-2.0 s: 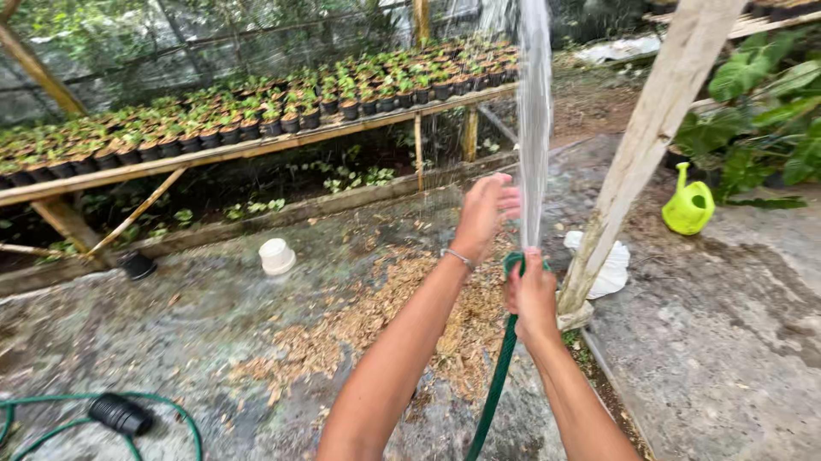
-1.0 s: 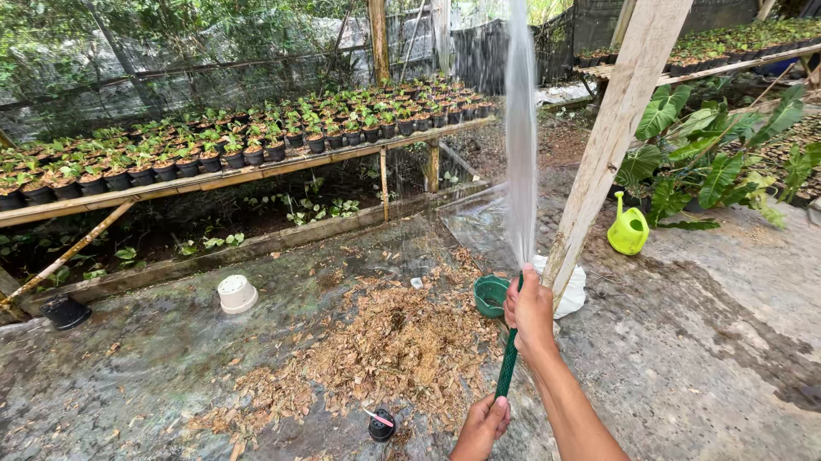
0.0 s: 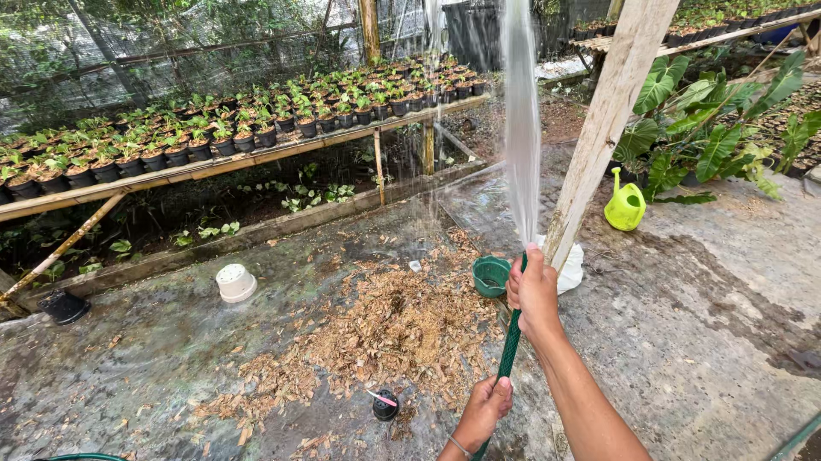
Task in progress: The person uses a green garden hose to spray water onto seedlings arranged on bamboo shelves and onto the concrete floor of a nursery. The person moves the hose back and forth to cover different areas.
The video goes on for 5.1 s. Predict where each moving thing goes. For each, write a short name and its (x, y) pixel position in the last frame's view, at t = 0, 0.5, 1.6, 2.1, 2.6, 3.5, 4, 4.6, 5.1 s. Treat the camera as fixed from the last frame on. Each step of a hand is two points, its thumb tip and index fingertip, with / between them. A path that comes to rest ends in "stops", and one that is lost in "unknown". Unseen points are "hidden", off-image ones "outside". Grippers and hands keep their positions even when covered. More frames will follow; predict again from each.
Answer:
green garden hose: (511, 346) (513, 346) (516, 348) (546, 341) (551, 342) (551, 341) (549, 341) (547, 362) (549, 412)
left hand: (507, 378)/(505, 399) (508, 379)/(506, 400) (513, 379)/(508, 402) (537, 374)/(532, 398) (541, 375)/(536, 398) (540, 373)/(534, 399) (540, 373)/(534, 398) (539, 398)/(534, 426) (543, 449)/outside
right hand: (535, 245)/(524, 281) (538, 245)/(528, 280) (542, 247)/(532, 282) (588, 237)/(571, 276) (594, 238)/(576, 278) (594, 238)/(576, 276) (590, 237)/(573, 277) (585, 260)/(558, 294) (577, 304)/(563, 342)

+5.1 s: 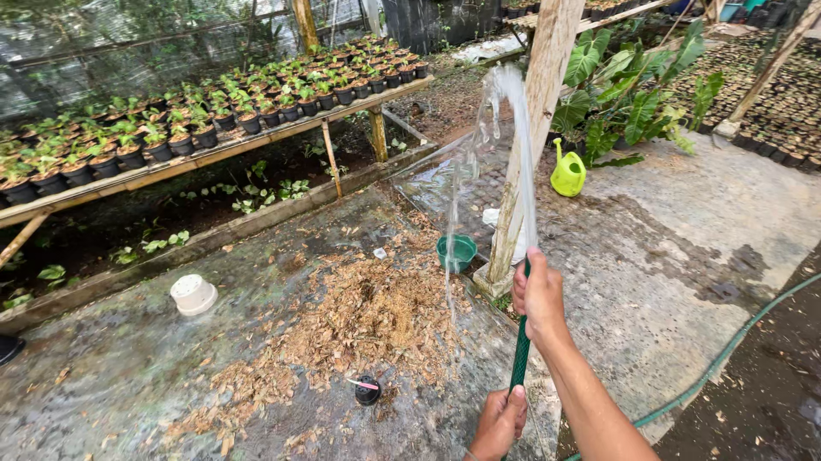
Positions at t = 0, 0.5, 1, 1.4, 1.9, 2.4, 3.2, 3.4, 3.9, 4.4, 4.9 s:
green garden hose: (521, 352) (570, 287) (597, 274) (598, 268) (598, 265) (597, 265) (615, 260) (599, 264) (594, 268) (538, 367) outside
left hand: (519, 387)/(516, 416) (561, 322)/(561, 349) (585, 308)/(584, 337) (586, 302)/(582, 331) stops
right hand: (536, 251)/(527, 286) (591, 177)/(584, 216) (618, 167)/(612, 205) (622, 161)/(616, 198) (622, 161)/(616, 198) (621, 161)/(616, 196) (626, 158)/(619, 195) (625, 159)/(618, 194) (618, 165)/(612, 201) (534, 275)/(533, 305) outside

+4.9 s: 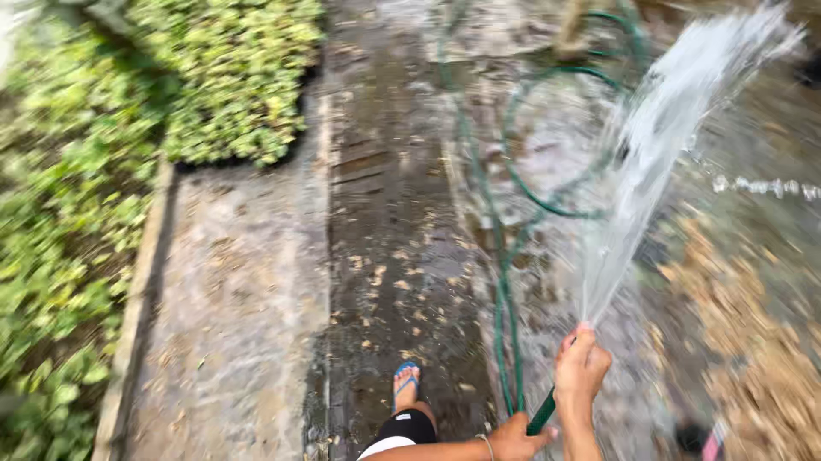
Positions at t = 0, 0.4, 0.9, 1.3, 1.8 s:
green garden hose: (543, 412) (460, 213) (376, 105) (362, 48) outside
left hand: (555, 436)/(529, 447) (457, 255)/(447, 263) (379, 161)/(375, 160) (368, 102)/(367, 105) (365, 4)/(363, 3)
right hand: (589, 328)/(567, 352) (492, 110)/(479, 134) outside/(379, 18) outside outside

